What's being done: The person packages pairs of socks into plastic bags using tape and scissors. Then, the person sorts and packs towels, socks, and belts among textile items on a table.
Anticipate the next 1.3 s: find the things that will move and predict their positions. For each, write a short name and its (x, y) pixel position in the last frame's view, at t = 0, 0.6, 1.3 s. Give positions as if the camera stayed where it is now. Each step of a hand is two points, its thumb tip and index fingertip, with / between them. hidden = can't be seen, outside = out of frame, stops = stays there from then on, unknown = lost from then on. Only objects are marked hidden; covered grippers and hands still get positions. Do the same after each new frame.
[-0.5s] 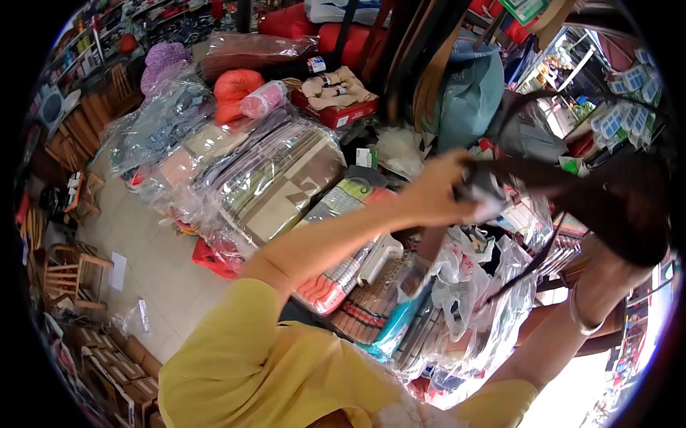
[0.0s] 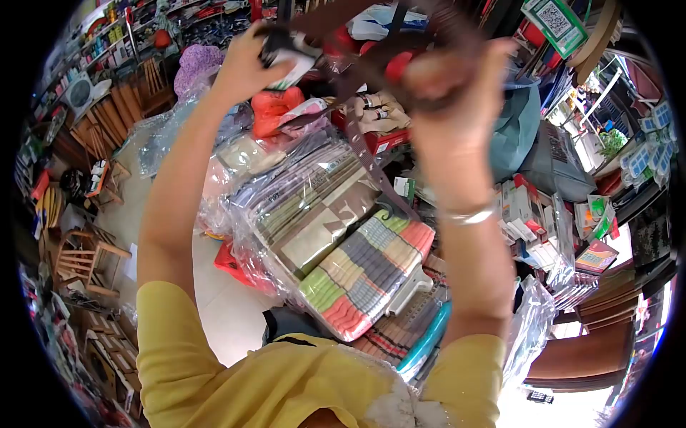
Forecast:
brown belts with metal eyelets: (375, 59) (313, 158) (323, 166)
bundle of dark socks with white hook and label: (287, 56) (217, 120) (301, 140)
left hand: (288, 66)/(283, 46) (219, 108)/(228, 103) (291, 119)/(312, 126)
right hand: (492, 52)/(452, 66) (416, 205)/(410, 193) (404, 190)/(405, 188)

